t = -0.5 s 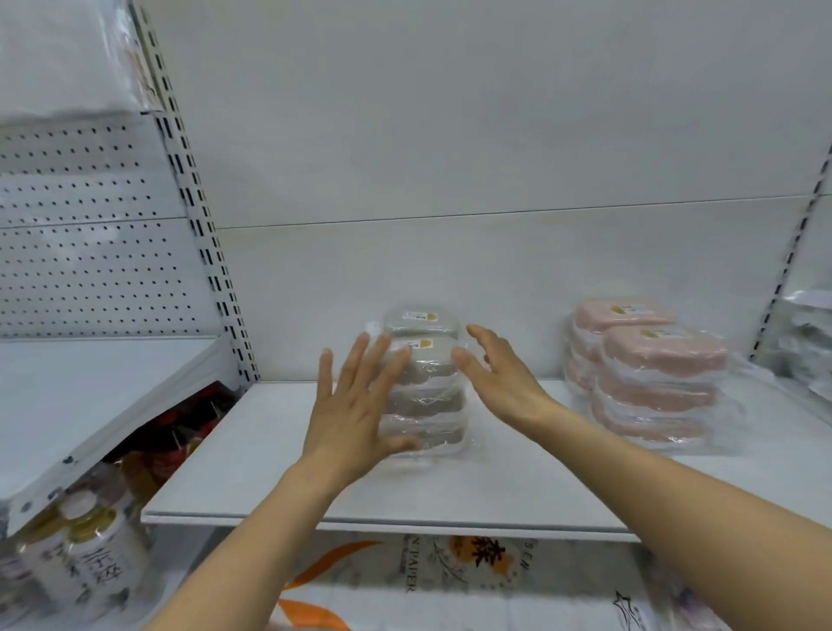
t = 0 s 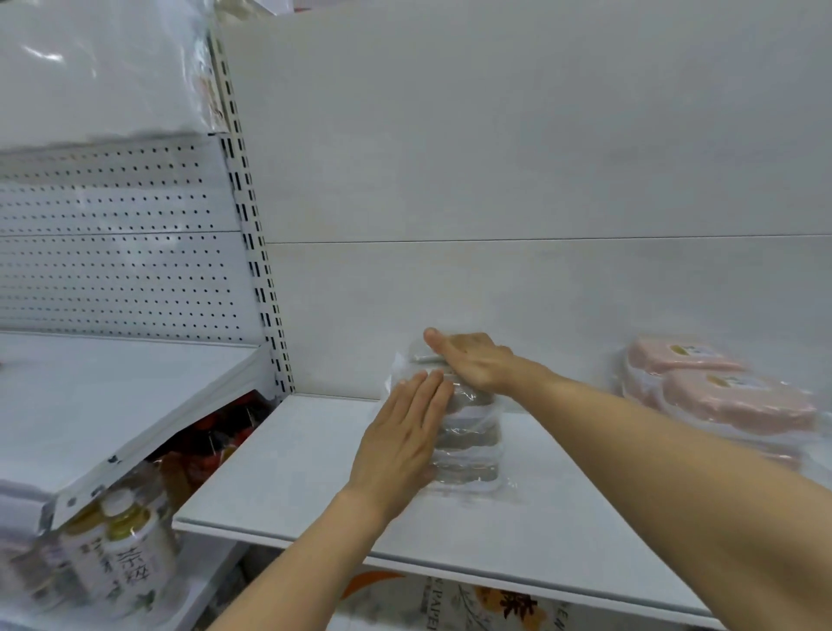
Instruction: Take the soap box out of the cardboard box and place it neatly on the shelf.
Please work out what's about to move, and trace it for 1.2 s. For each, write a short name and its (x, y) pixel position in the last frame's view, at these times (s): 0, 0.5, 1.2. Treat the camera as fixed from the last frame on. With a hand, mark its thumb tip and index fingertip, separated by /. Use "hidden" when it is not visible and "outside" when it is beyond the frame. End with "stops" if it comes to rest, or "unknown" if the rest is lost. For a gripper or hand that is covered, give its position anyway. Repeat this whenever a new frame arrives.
left hand: (421, 482)/(439, 389) (410, 454)/(453, 378) (433, 473)/(461, 385)
right hand: (428, 323)/(442, 362) (498, 349)/(493, 346) (730, 508)/(714, 402)

